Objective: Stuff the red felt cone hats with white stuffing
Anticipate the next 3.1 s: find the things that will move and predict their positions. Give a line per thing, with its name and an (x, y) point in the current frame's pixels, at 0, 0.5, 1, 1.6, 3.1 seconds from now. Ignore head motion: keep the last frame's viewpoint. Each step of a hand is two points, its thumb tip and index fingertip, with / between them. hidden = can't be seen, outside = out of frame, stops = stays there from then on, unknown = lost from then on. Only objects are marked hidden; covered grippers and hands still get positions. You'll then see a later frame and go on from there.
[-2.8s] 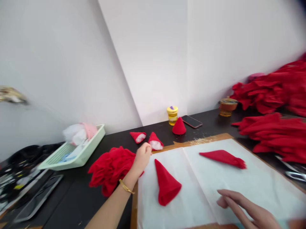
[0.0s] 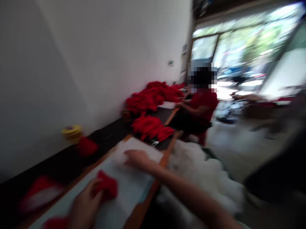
red felt cone hat: (105, 176) (71, 200) (71, 200) (71, 200) (86, 188)
wad of white stuffing: (153, 146) (125, 142) (133, 143) (130, 137) (114, 161)

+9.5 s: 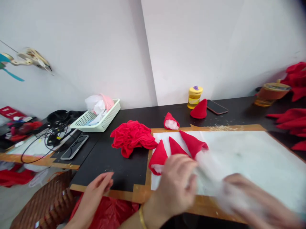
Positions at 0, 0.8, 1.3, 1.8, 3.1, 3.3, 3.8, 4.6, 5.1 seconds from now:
red felt cone hat: (193, 144) (193, 144) (193, 144) (193, 144) (193, 144) (193, 144) (193, 144) (193, 144) (200, 143)
stuffed red felt cone hat: (158, 159) (163, 160) (164, 164) (163, 163) (161, 165) (158, 162) (156, 155) (159, 117) (159, 118)
wad of white stuffing: (215, 175) (212, 165) (212, 165) (212, 165) (212, 165) (212, 165) (212, 165) (212, 165) (203, 152)
left hand: (176, 166)/(178, 165) (160, 165)/(161, 158) (159, 169)/(163, 162) (157, 169)/(158, 164) (160, 163)/(152, 147) (163, 167)/(155, 147) (161, 158)/(155, 143) (164, 124)/(156, 114) (196, 144)/(201, 142)
right hand: (213, 198)/(203, 197) (168, 160)/(169, 167) (175, 164)/(173, 164) (173, 168)/(170, 166) (174, 174)/(164, 171) (177, 179)/(165, 176) (196, 181)/(187, 177) (251, 176)/(242, 172) (206, 153)/(203, 155)

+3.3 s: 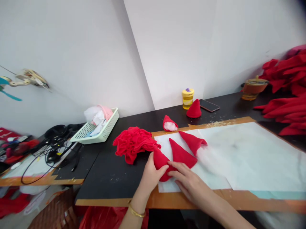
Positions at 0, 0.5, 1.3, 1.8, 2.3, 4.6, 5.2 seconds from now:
red felt cone hat: (193, 142) (193, 142) (193, 142) (198, 140) (204, 133) (203, 159) (206, 163)
stuffed red felt cone hat: (162, 163) (159, 158) (157, 121) stops
wad of white stuffing: (211, 160) (211, 160) (211, 160) (203, 149) hidden hidden hidden
left hand: (167, 168)/(158, 150) (164, 159)/(157, 147) (163, 127)/(155, 118) (195, 142)/(199, 139) (207, 151)/(215, 145) (192, 132)/(195, 134) unknown
right hand: (181, 178)/(170, 176) (199, 176)/(191, 174) (246, 164)/(238, 162) (206, 150)/(203, 152) (205, 153)/(201, 156) unknown

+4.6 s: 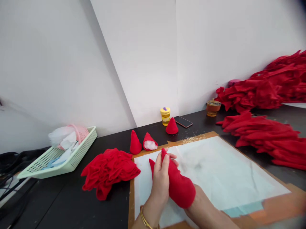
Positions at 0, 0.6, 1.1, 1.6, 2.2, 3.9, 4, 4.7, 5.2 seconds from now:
red felt cone hat: (178, 183) (183, 185) (175, 178) (171, 174) (175, 167) (179, 183) (180, 183) (168, 172) (177, 174)
wad of white stuffing: hidden hidden hidden hidden hidden hidden hidden (182, 189) (185, 181)

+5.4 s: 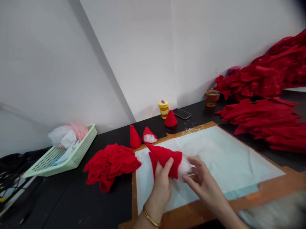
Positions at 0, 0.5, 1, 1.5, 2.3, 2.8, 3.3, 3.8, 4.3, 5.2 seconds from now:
red felt cone hat: (166, 159) (157, 157) (160, 160) (161, 165) (162, 164) (165, 165) (161, 162) (167, 170) (156, 165) (167, 165)
wad of white stuffing: (185, 167) (168, 168) (183, 163) (199, 161) stops
left hand: (173, 158)/(170, 152) (160, 157)/(165, 148) (172, 171)/(165, 153) (164, 164)/(167, 155) (172, 174)/(164, 157) (164, 169)/(160, 158) (159, 163)/(165, 162) (170, 177)/(164, 156) (150, 154)/(156, 152) (171, 165)/(167, 157)
right hand: (183, 172)/(184, 159) (187, 182)/(177, 163) (183, 167)/(182, 167) (172, 173)/(174, 186) (178, 162)/(171, 160) (179, 165)/(169, 166) (176, 178)/(167, 176) (177, 168)/(175, 178) (181, 177)/(171, 169) (175, 178)/(173, 188)

